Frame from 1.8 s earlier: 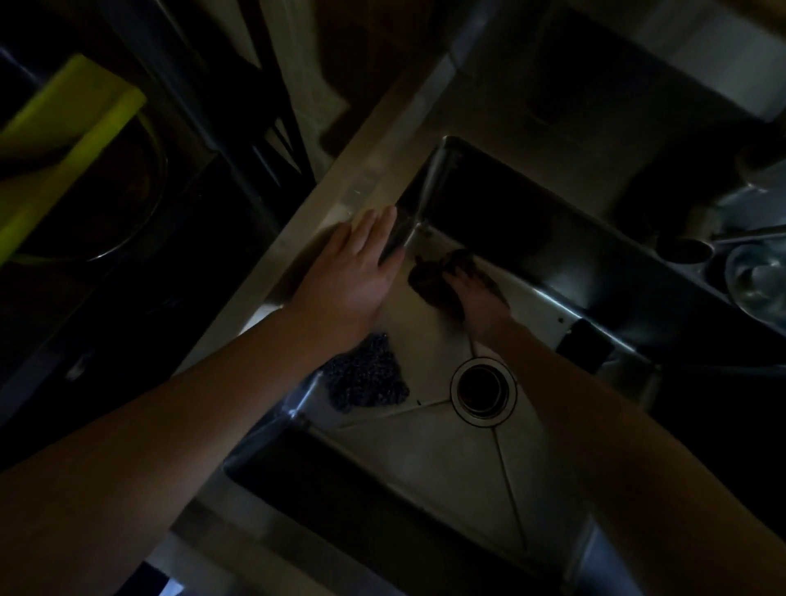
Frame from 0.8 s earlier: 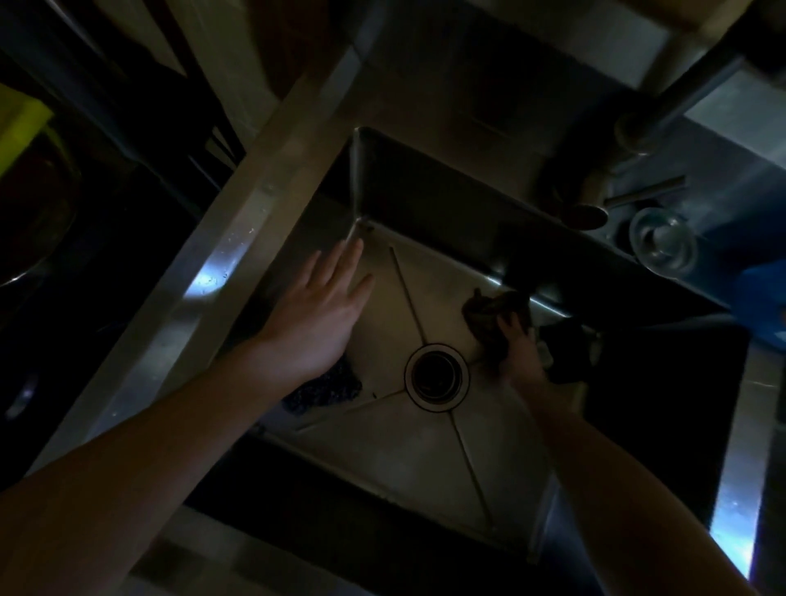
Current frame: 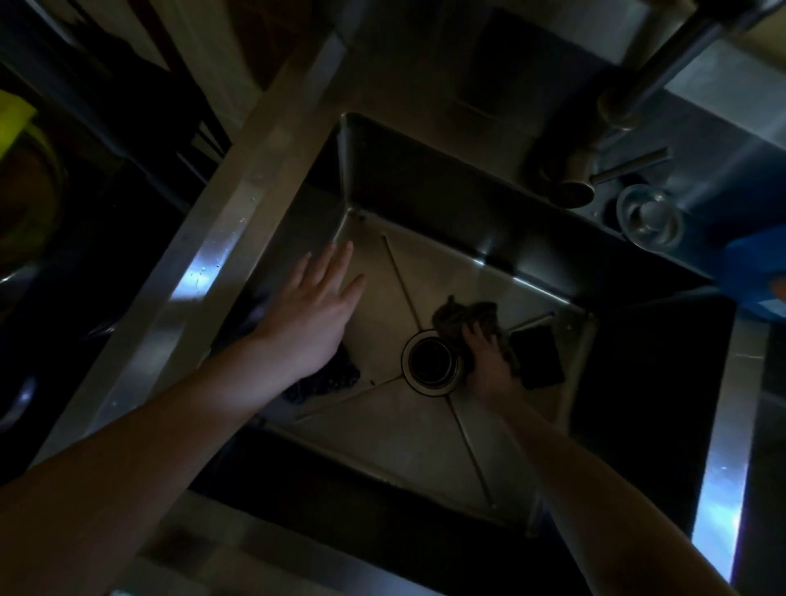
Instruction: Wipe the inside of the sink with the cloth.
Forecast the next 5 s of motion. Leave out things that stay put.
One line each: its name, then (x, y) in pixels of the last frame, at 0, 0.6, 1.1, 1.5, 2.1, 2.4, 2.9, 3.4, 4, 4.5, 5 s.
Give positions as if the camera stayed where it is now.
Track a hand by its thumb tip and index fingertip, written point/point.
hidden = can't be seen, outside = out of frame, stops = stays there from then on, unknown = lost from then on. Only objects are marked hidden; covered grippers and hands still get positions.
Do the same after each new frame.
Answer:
gray-brown cleaning cloth: (467, 326) (497, 358) (497, 350) (443, 367) (446, 401) (462, 379) (468, 295) (394, 350) (454, 418) (494, 414) (483, 399)
left hand: (344, 311)/(370, 262) (343, 323)/(370, 276) (329, 337)/(356, 290) (304, 361)/(330, 313) (246, 393)/(252, 328) (243, 382)/(254, 317) (227, 366)/(236, 344) (225, 366)/(235, 343) (232, 360)/(241, 330) (237, 371)/(249, 326) (259, 362)/(273, 311)
right hand: (470, 362)/(466, 322) (511, 403)/(513, 359) (499, 391)/(511, 353) (439, 397)/(442, 365) (467, 434)/(449, 401) (480, 400)/(466, 368) (477, 309)/(471, 285) (412, 381)/(380, 365) (476, 447)/(464, 436) (507, 441)/(495, 429) (508, 422)/(481, 383)

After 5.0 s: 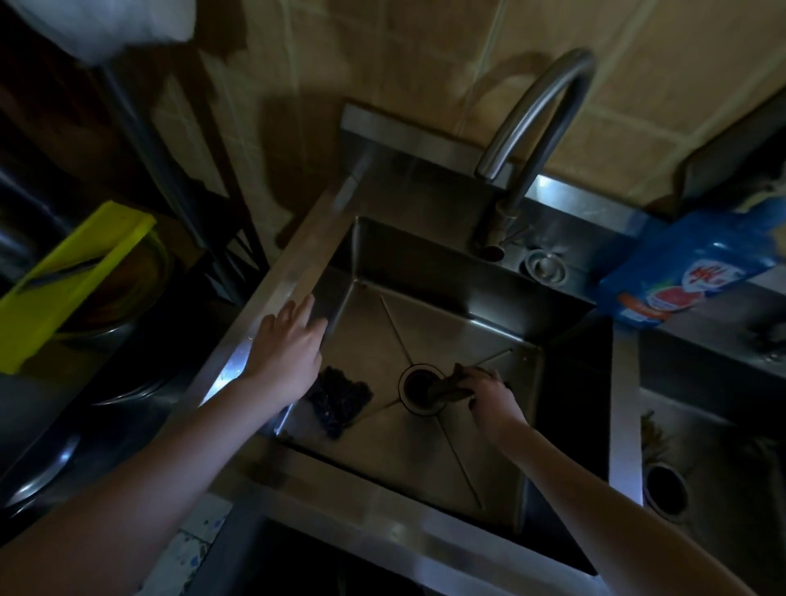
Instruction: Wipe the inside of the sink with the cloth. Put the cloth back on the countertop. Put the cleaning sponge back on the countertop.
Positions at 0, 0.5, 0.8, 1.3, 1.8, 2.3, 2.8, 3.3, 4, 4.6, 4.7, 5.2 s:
gray-brown cleaning cloth: (457, 387) (445, 368) (423, 345) (393, 314) (217, 248) outside outside outside outside stops
left hand: (318, 341)/(325, 315) (314, 337)/(322, 307) (275, 354)/(278, 320) (206, 354)/(208, 316) outside outside outside outside outside (29, 184)/(32, 126) (91, 194)/(98, 141) (276, 271)/(285, 229)
right hand: (475, 400)/(455, 378) (477, 378)/(459, 361) (466, 339)/(441, 332) (408, 312)/(408, 291) (234, 239)/(211, 207) outside outside outside outside (238, 190)/(215, 139) (289, 217)/(264, 168) (413, 302)/(408, 259)

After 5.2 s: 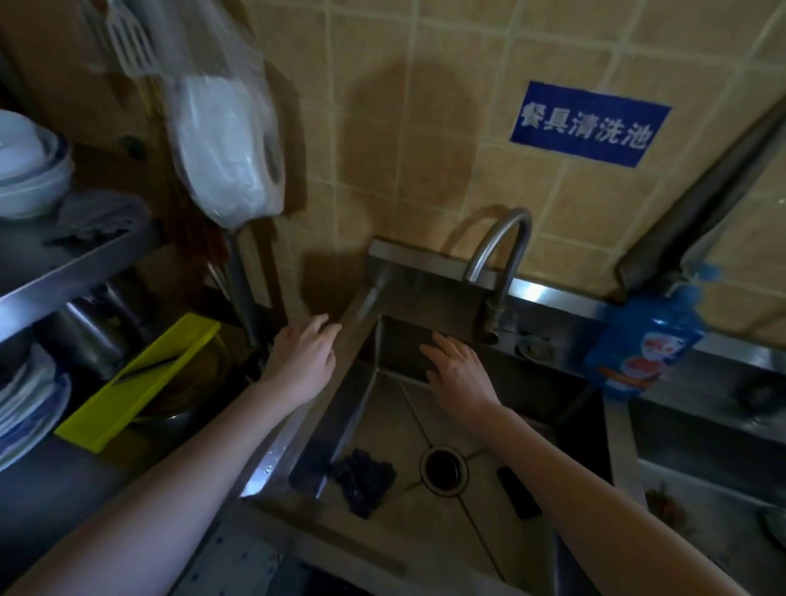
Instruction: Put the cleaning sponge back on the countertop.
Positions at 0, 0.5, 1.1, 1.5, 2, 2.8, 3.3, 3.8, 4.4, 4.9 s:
steel wool scrubber: (362, 480) (362, 480) (362, 480) (362, 480) (359, 473) (411, 461) (409, 461) (403, 467) (397, 474) (392, 476)
dark rectangular sponge pad: (518, 492) (518, 492) (518, 492) (518, 492) (518, 492) (521, 482) (517, 483) (515, 485) (505, 487) (493, 483)
left hand: (333, 348)/(338, 320) (376, 394)/(383, 371) (396, 458)/(402, 438) (376, 484)/(391, 458) (380, 479)/(385, 456) (414, 487)/(431, 452) (436, 476)/(412, 442) (434, 476)/(414, 442) (420, 480)/(413, 453) (415, 495)/(407, 448)
right hand: (428, 368)/(423, 338) (473, 424)/(465, 399) (498, 479)/(491, 450) (495, 491)/(489, 467) (495, 495)/(488, 479) (510, 494)/(509, 477) (509, 495)/(520, 470) (505, 500)/(519, 475) (494, 496)/(514, 477) (484, 493)/(503, 470)

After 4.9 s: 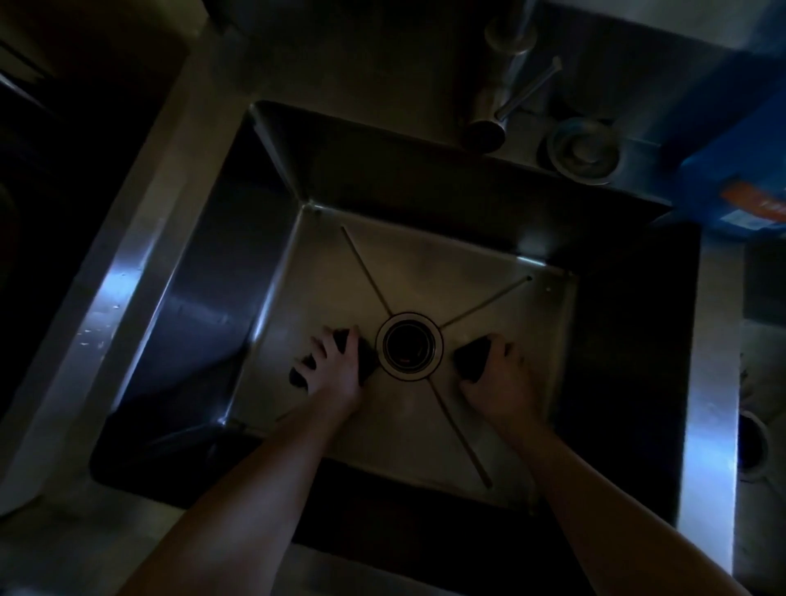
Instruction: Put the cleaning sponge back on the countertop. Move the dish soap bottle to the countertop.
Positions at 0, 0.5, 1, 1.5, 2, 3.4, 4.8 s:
steel wool scrubber: (336, 359) (330, 354) (284, 320) outside hidden hidden hidden
dark rectangular sponge pad: (476, 359) (470, 354) (434, 321) (308, 270) outside hidden hidden
left hand: (364, 387)/(352, 326) (347, 375)/(349, 323) (327, 344)/(316, 269) (165, 318)/(96, 200) outside unknown
right hand: (460, 381)/(491, 345) (454, 377)/(483, 338) (418, 353)/(450, 292) (296, 301)/(333, 217) outside unknown

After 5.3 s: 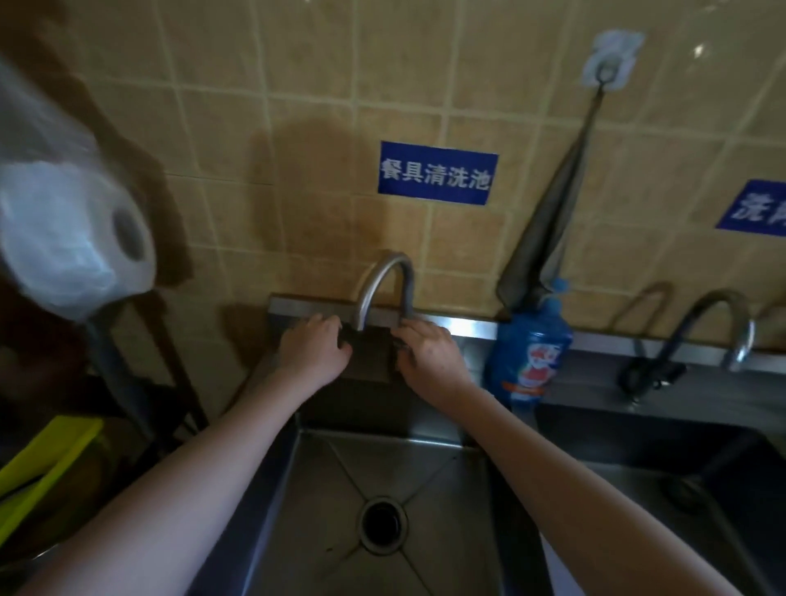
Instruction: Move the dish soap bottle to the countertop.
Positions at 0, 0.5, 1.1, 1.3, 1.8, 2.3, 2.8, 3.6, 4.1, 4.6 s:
blue dish soap pump bottle: (529, 354) (529, 354) (529, 354) (529, 354) (531, 354) (530, 356) (524, 363) (496, 344) (352, 346) outside
left hand: (349, 340)/(341, 328) (404, 325)/(400, 292) (482, 358)/(479, 334) (500, 362)/(490, 336) (530, 361)/(514, 317) (538, 364)/(519, 317) (532, 368)/(516, 321) (508, 362)/(481, 289) (341, 380)/(339, 322) outside
right hand: (403, 352)/(393, 330) (485, 371)/(478, 347) (557, 389)/(558, 368) (561, 387)/(570, 364) (547, 372)/(565, 341) (532, 377)/(547, 344) (524, 380)/(539, 350) (497, 383)/(517, 328) (342, 403)/(376, 317) outside

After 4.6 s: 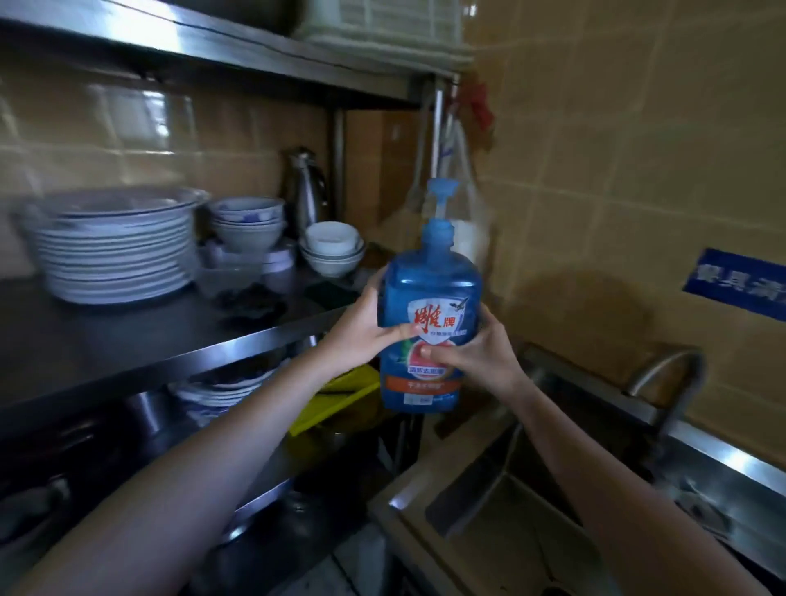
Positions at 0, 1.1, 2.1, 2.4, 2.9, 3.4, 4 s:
blue dish soap pump bottle: (429, 328) (156, 284) (149, 270) (151, 273) (149, 271) (146, 266) (145, 262)
left hand: (423, 324)/(398, 265) (153, 284)/(97, 236) (146, 268)/(92, 235) (144, 294)/(90, 249) (135, 295)/(86, 247) (132, 286)/(85, 242) (135, 285)/(88, 236)
right hand: (422, 354)/(445, 308) (159, 310)/(166, 274) (157, 298)/(161, 252) (169, 318)/(175, 255) (174, 319)/(182, 258) (170, 313)/(178, 252) (171, 310)/(180, 251)

